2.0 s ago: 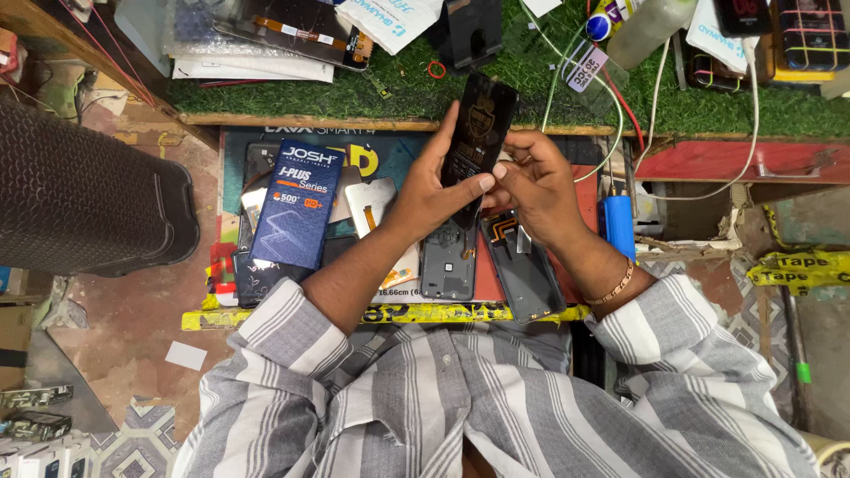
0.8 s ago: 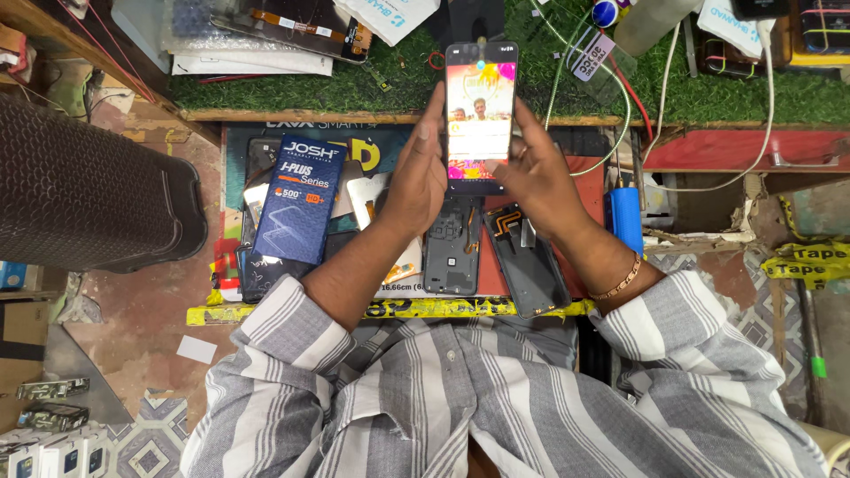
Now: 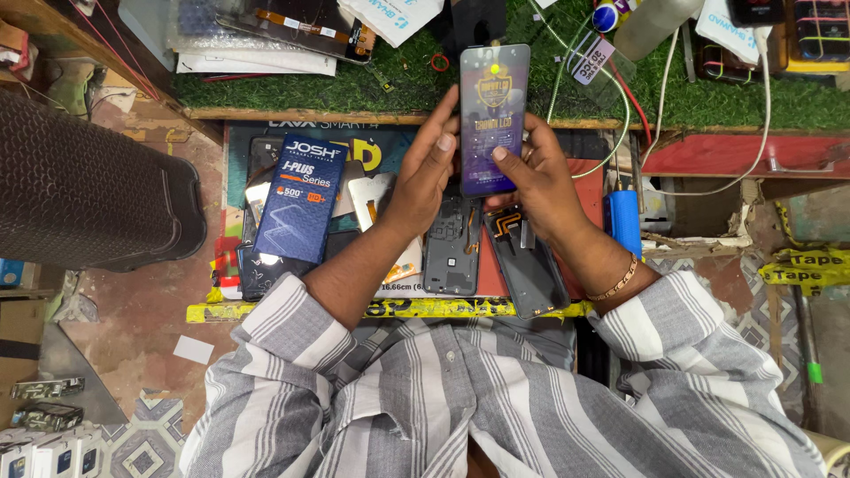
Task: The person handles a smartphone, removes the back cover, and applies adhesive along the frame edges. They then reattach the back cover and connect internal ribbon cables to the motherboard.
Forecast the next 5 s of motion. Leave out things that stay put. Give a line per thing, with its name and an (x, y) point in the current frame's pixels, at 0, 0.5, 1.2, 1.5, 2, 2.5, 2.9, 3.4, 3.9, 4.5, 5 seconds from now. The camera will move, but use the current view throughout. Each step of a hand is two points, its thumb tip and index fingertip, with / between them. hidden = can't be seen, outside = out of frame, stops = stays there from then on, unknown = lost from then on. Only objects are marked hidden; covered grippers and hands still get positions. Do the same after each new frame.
left hand: (446, 134)/(454, 89) (457, 145)/(462, 92) (463, 146)/(463, 91) (441, 127)/(457, 108) (451, 136)/(463, 110) (458, 140)/(464, 106) (454, 133)/(455, 88) (454, 132)/(454, 87) (456, 136)/(454, 89) (466, 144)/(458, 93) (470, 150)/(460, 94)
right hand: (498, 149)/(506, 120) (492, 152)/(502, 129) (528, 127)/(499, 135) (524, 128)/(494, 140) (485, 161)/(500, 130) (473, 176)/(497, 118) (476, 199)/(493, 115) (476, 197)/(492, 113) (476, 191)/(496, 114) (485, 165)/(494, 120) (503, 145)/(493, 131)

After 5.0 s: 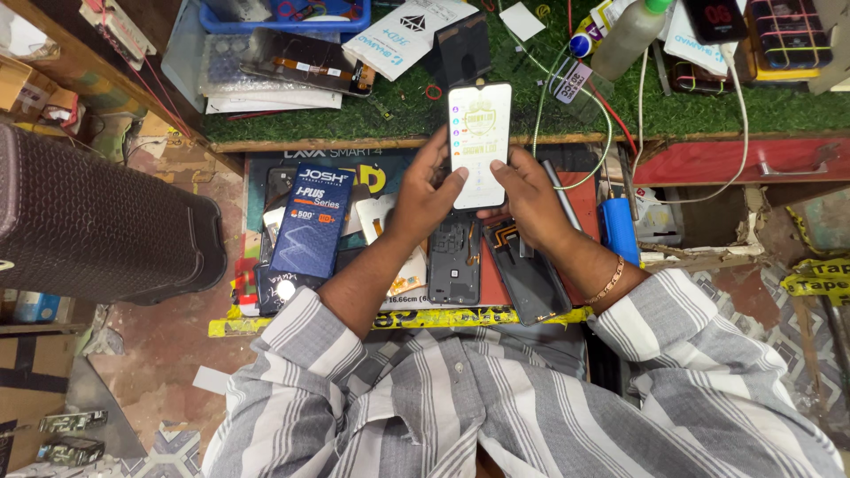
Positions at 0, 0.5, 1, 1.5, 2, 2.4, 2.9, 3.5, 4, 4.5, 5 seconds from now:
left hand: (464, 171)/(452, 122) (463, 180)/(451, 119) (452, 189)/(449, 116) (463, 171)/(451, 121) (470, 183)/(450, 119) (464, 188)/(449, 115) (455, 187)/(449, 115) stops
right hand: (494, 165)/(485, 153) (490, 170)/(482, 153) (482, 185)/(483, 150) (488, 162)/(480, 157) (493, 167)/(480, 156) (492, 173)/(480, 154) (494, 179)/(478, 152) (506, 154)/(486, 154) (505, 156)/(483, 150) (507, 150)/(486, 152) (479, 191)/(481, 141)

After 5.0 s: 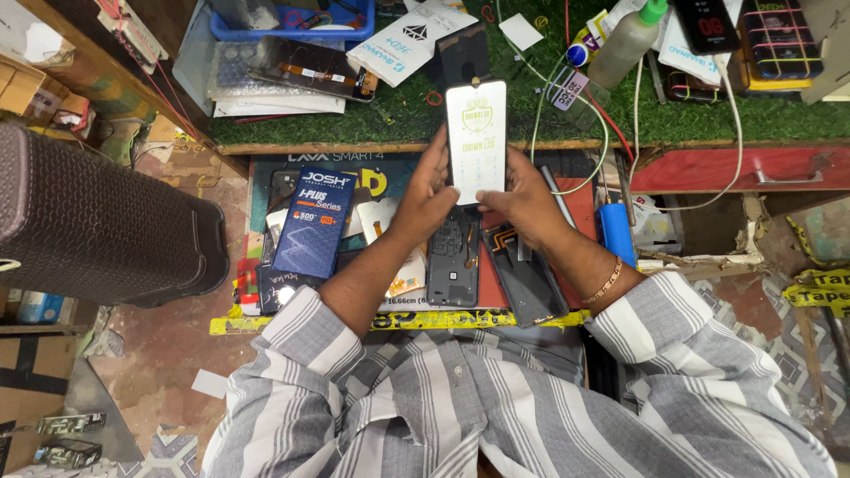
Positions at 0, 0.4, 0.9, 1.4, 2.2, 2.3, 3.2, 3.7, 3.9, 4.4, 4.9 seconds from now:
smartphone body (open chassis): (477, 142) (478, 140) (475, 142) (477, 143) (450, 166) (452, 177) (477, 189) (479, 187) (478, 190) (468, 176) (470, 177)
silver phone battery with green tab: hidden hidden hidden hidden hidden (450, 191) (476, 203) (478, 203) (477, 205) (470, 189) (471, 195)
left hand: (453, 193)/(446, 123) (454, 194)/(447, 120) (450, 191)/(447, 120) (451, 191)/(446, 120) (450, 180)/(466, 139) (427, 178)/(487, 157) (462, 195)/(499, 189) (472, 197)/(500, 178) (468, 200)/(499, 179) (464, 186)/(486, 144) (457, 188)/(492, 149)
right hand: (479, 196)/(480, 148) (471, 208)/(491, 137) (489, 198)/(481, 156) (480, 192)/(480, 152) (492, 190)/(469, 179) (494, 180)/(491, 170) (498, 169)/(502, 159) (496, 170)/(502, 157) (495, 172)/(505, 160) (478, 193)/(491, 189) (488, 192)/(493, 202)

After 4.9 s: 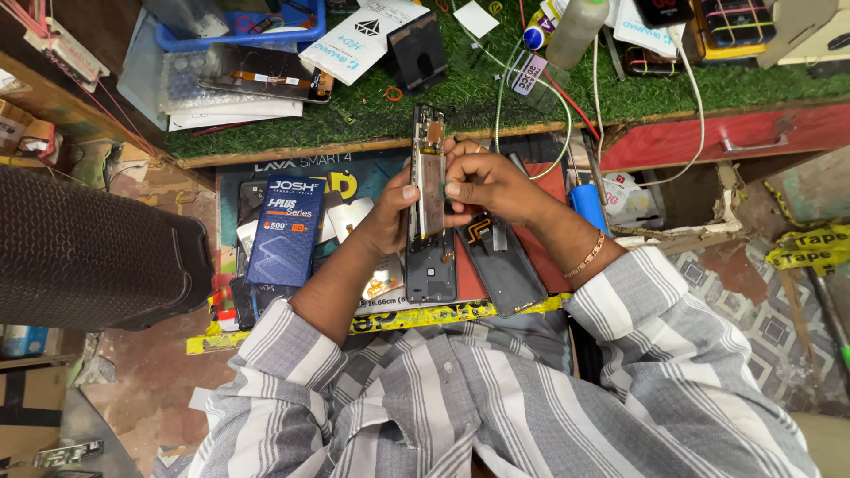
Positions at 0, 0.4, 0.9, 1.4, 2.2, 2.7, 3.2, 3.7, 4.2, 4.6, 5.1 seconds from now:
smartphone body (open chassis): (429, 177) (399, 162) (402, 159) (407, 170) (447, 187) (449, 189) (405, 155) (398, 148) (417, 136) (470, 85) (501, 58)
silver phone battery with green tab: (432, 194) (417, 183) (437, 179) (477, 92) stops
left hand: (413, 189)/(450, 145) (394, 166)/(438, 145) (398, 161)/(417, 131) (396, 176)/(435, 143) (443, 196)/(466, 168) (444, 204)/(469, 174) (401, 172)/(416, 121) (412, 175)/(396, 114) (411, 173)/(398, 112) (394, 166)/(403, 116) (377, 159)/(430, 132)
right hand: (449, 189)/(457, 199) (468, 158)/(460, 161) (467, 148)/(461, 129) (500, 126)/(514, 85) (455, 166)/(454, 157) (453, 169)/(462, 159) (447, 179)/(460, 143) (426, 212)/(429, 194) (435, 195)/(440, 166) (479, 144)/(482, 98) (517, 105)/(505, 81)

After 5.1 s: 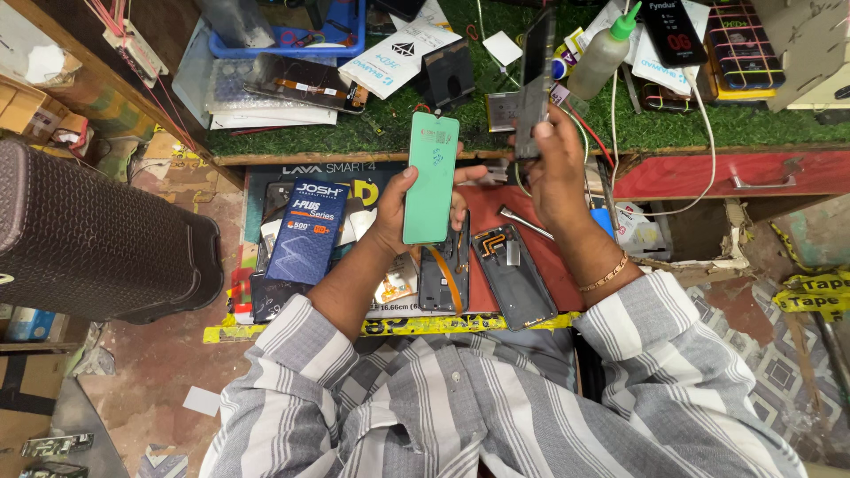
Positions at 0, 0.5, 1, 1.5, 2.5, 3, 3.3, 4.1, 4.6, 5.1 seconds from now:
smartphone body (open chassis): (534, 85) (525, 105) stops
display panel with green backing and ribbon cable: (429, 178) (433, 170) (422, 205) (464, 237) (467, 250) (469, 253) (469, 253) (469, 250) (471, 254) (474, 257)
left hand: (412, 166)/(460, 146) (430, 186)/(437, 137) (467, 235)/(384, 174) (472, 222)/(434, 200) (456, 193)/(469, 187) (461, 199)/(471, 191) (461, 200)/(472, 191) (461, 198)/(473, 191) (465, 202)/(477, 191) (466, 205)/(475, 190)
right hand: (544, 128)/(534, 106) (513, 146)/(540, 116) (513, 143)/(516, 131) (470, 179)/(459, 159) (469, 187)/(474, 177) (469, 194)/(474, 183) (469, 192)/(473, 180) (470, 191)/(475, 180) (473, 195)/(480, 185) (475, 198)/(481, 190)

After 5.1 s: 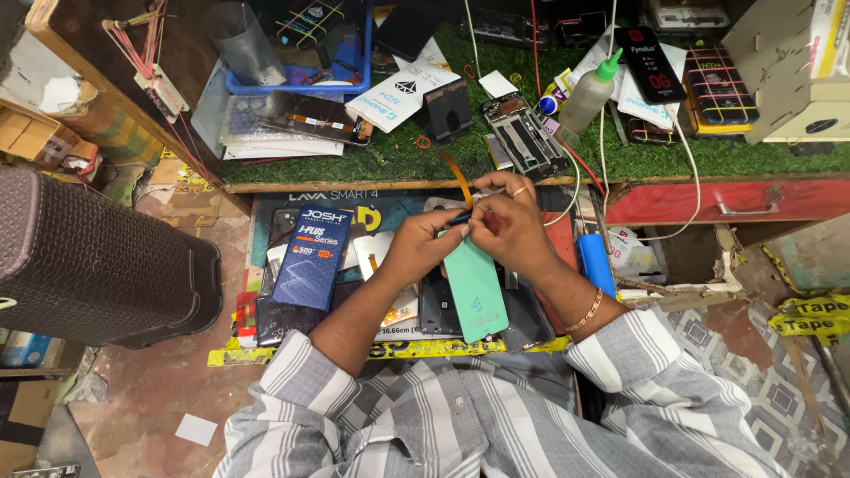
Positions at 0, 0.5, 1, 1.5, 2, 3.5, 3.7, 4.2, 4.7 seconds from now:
display panel with green backing and ribbon cable: (473, 281) (472, 296) (466, 295) (466, 360) (468, 369) (472, 383) stops
left hand: (465, 233)/(473, 219) (468, 241)/(476, 226) (456, 238)/(459, 205) (460, 306)/(460, 296) (458, 316)/(462, 305) (453, 335)/(467, 323) (458, 337)/(467, 326) (468, 337)/(470, 326) (470, 347)/(470, 300)
right hand: (473, 226)/(479, 218) (475, 236)/(483, 230) (524, 195)/(538, 147) (482, 301)/(475, 289) (483, 311)/(477, 306) (500, 331)/(486, 322) (494, 333)/(485, 325) (482, 339)/(485, 329) (487, 347)/(493, 329)

